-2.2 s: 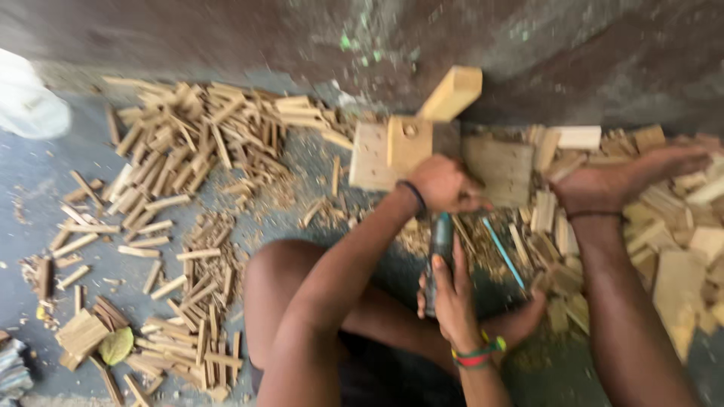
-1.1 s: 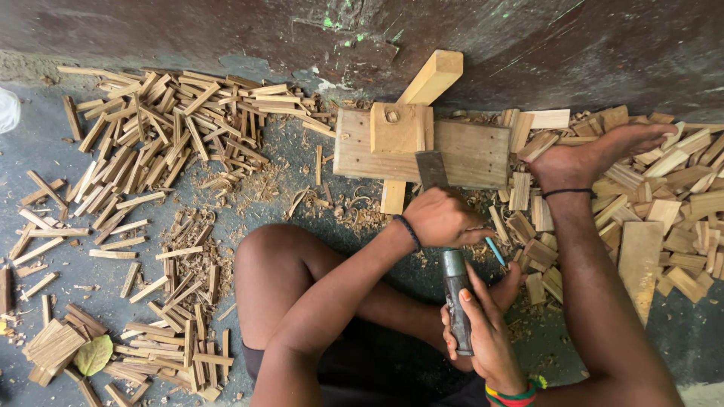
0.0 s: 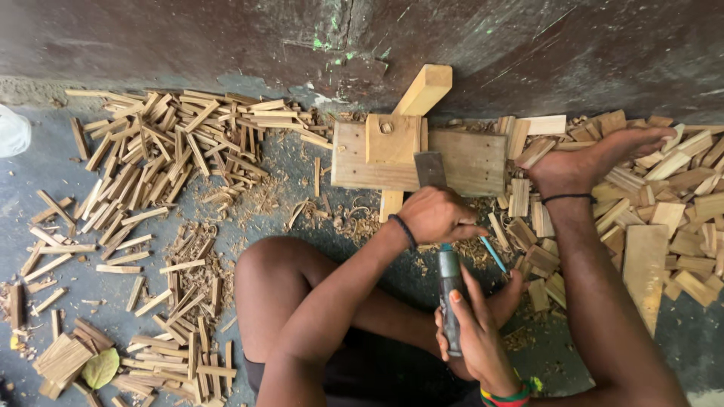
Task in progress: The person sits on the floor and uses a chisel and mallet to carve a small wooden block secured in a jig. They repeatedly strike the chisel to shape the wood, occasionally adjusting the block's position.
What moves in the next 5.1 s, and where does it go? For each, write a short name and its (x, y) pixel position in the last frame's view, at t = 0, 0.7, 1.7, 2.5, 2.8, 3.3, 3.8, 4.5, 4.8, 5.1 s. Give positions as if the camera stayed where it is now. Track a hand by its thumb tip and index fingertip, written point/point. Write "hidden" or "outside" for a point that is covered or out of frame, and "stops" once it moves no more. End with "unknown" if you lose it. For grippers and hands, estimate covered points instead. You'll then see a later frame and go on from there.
wide chisel with teal neck and dark handle: (445, 245) (438, 224) (477, 222) (470, 235) (472, 238) (467, 242) (445, 257) (441, 254) (441, 251) (438, 247)
small square wooden block: (393, 139) (393, 139) (407, 135) (398, 136) stops
left hand: (484, 232)/(460, 223) (475, 216)/(455, 207) (436, 178)/(433, 155) (415, 161)/(399, 147) (416, 160)/(401, 145) (410, 163)/(400, 139) (490, 261)/(473, 246) (480, 246)/(464, 237) (479, 247)/(464, 237) (469, 239)/(456, 227)
right hand: (453, 294)/(454, 258) (437, 275)/(446, 243) (472, 268)/(476, 246) (472, 291)/(477, 269) (467, 298)/(483, 268) (474, 307)/(487, 275) (457, 316)/(464, 283) (453, 309)/(460, 279) (451, 310)/(461, 280) (448, 307)/(458, 274)

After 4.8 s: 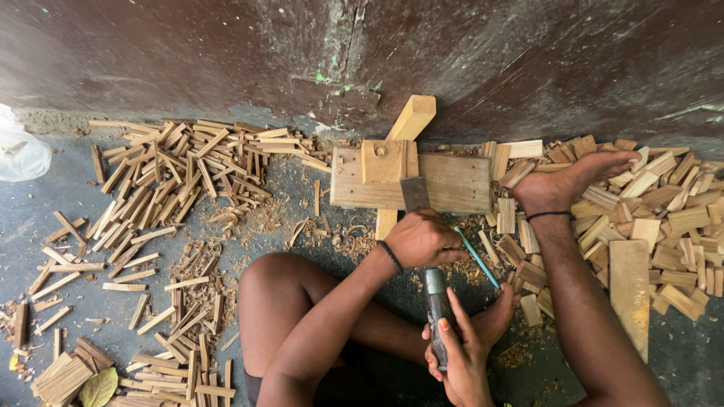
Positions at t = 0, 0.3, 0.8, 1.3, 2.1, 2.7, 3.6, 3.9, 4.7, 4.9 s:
wide chisel with teal neck and dark handle: (430, 265) (428, 260) (420, 254) (416, 220) (441, 270) (439, 270) (476, 265) (481, 263) (480, 259) (471, 262)
small square wooden block: (384, 162) (384, 162) (384, 162) (384, 162) (384, 162) (384, 162) (399, 156) (400, 156) (398, 150) (391, 150)
left hand: (465, 259)/(451, 250) (455, 252)/(444, 241) (453, 242)/(447, 228) (452, 210)/(442, 197) (478, 265)/(462, 256) (481, 263)/(459, 259) (412, 177)/(409, 167) (411, 178)/(405, 173) (405, 168)/(393, 174) (409, 158)/(393, 168)
right hand: (441, 321)/(451, 292) (439, 318)/(448, 286) (412, 303)/(434, 273) (411, 270)/(429, 240) (443, 324)/(456, 293) (451, 327)/(458, 295) (477, 319)/(490, 295) (479, 317)/(492, 292) (477, 313)/(491, 288) (474, 313)/(483, 289)

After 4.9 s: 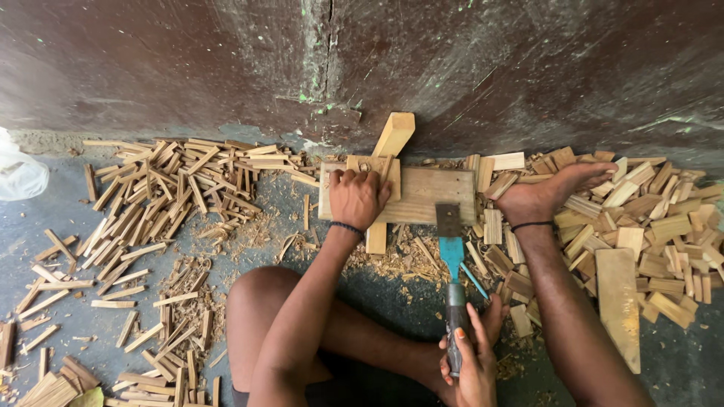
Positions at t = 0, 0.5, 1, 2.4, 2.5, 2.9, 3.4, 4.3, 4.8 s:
wide chisel with teal neck and dark handle: (455, 278) (444, 276) (427, 277) (414, 288) (411, 287) (408, 283) (406, 276) (400, 252) (402, 237)
left hand: (389, 178)/(374, 187) (395, 191)/(363, 195) (387, 196)/(367, 192) (457, 292)/(458, 248) (453, 287)/(451, 251) (448, 283)/(444, 253) (440, 271)/(431, 265) (436, 244)/(414, 239) (443, 231)/(434, 222)
right hand: (458, 330)/(469, 305) (449, 328)/(460, 302) (431, 331)/(444, 303) (423, 341)/(432, 311) (420, 339)/(428, 310) (419, 336)/(425, 309) (411, 335)/(422, 303) (398, 304)/(413, 270) (594, 180)/(601, 182)

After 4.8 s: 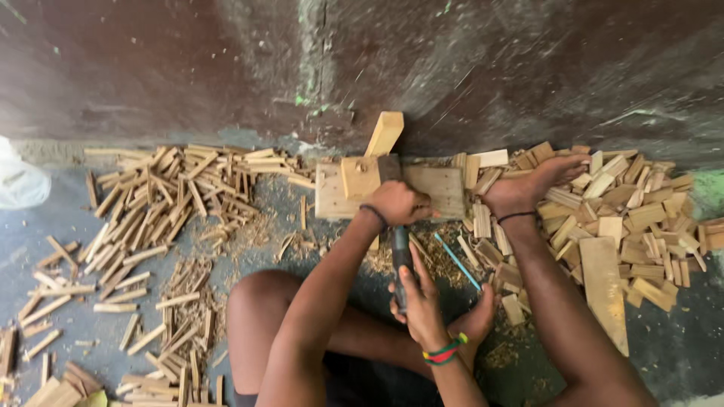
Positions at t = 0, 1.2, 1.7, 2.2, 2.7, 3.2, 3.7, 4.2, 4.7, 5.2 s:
wide chisel with teal neck and dark handle: (398, 227) (406, 247) (406, 236) (395, 221) (447, 230) (443, 255) (441, 257) (441, 259) (424, 264) (411, 267)
left hand: (436, 220)/(427, 213) (442, 232)/(430, 228) (443, 226)/(424, 224) (430, 199)/(420, 199) (376, 204)/(366, 188) (388, 193)/(382, 175) (384, 192)/(376, 179) (383, 191)/(374, 178) (433, 228)/(420, 189) (447, 258)/(432, 250)
right hand: (568, 163)/(576, 168) (555, 126)/(575, 168) (601, 147)/(582, 158) (598, 145)/(591, 154) (594, 150)/(583, 165) (590, 154)/(577, 166) (587, 155)/(577, 167) (549, 144)/(579, 166) (509, 145)/(582, 161) (524, 140)/(577, 163)

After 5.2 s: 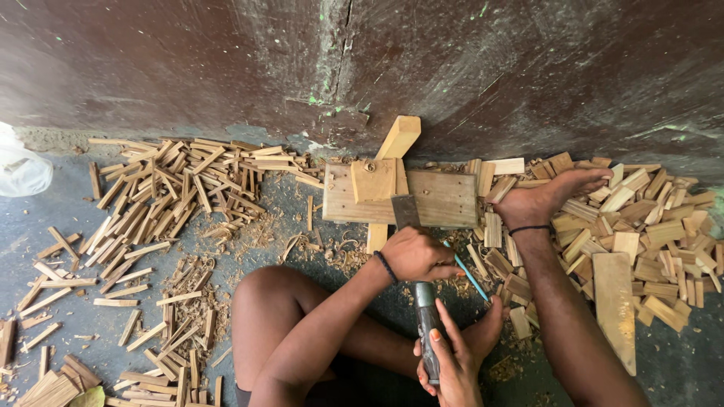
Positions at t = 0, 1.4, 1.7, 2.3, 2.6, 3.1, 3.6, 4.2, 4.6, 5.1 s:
wide chisel with teal neck and dark handle: (420, 279) (415, 245) (447, 281) (430, 278) (431, 278) (432, 277) (432, 272) (417, 232) (448, 262) (432, 291)
left hand: (459, 275)/(443, 264) (457, 244)/(446, 232) (492, 282)/(476, 265) (471, 271)/(448, 266) (472, 271)/(447, 267) (472, 269)/(451, 262) (468, 260)/(457, 251) (457, 226)/(443, 214) (493, 264)/(478, 252) (472, 277)/(458, 269)
right hand: (549, 155)/(602, 179) (581, 174)/(611, 194) (497, 174)/(607, 180) (618, 178)/(597, 181) (611, 167)/(599, 178) (542, 144)/(607, 177) (620, 170)/(607, 177) (644, 174)/(621, 180) (577, 157)/(607, 187) (604, 161)/(595, 185)

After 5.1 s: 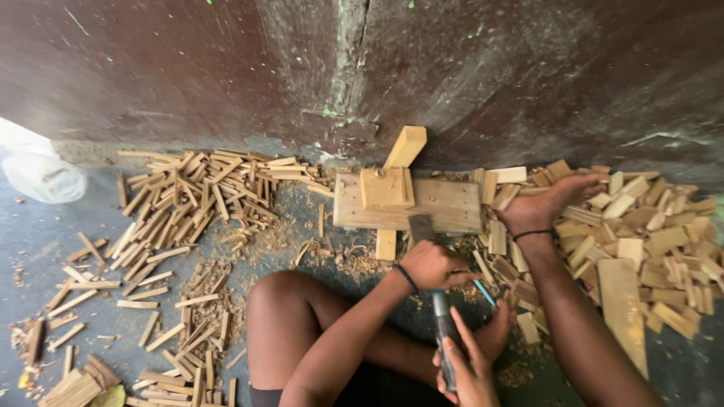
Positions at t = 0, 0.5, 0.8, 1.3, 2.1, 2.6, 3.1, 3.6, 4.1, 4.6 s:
wide chisel with teal neck and dark handle: (437, 292) (430, 277) (432, 279) (436, 275) (421, 272) (426, 258) (420, 252) (420, 245) (418, 239) (442, 266)
left hand: (475, 277)/(462, 270) (468, 267)/(455, 261) (470, 266)/(455, 262) (472, 264)/(454, 261) (462, 259)/(448, 256) (462, 243)/(451, 241) (460, 236)/(445, 231) (460, 230)/(441, 226) (458, 227)/(451, 220) (485, 257)/(464, 249)
right hand: (598, 165)/(593, 190) (523, 164)/(612, 179) (604, 165)/(597, 192) (532, 154)/(606, 182) (569, 165)/(611, 186) (585, 154)/(614, 171) (626, 161)/(608, 179) (621, 172)/(601, 181) (630, 179)/(612, 186) (619, 165)/(602, 185)

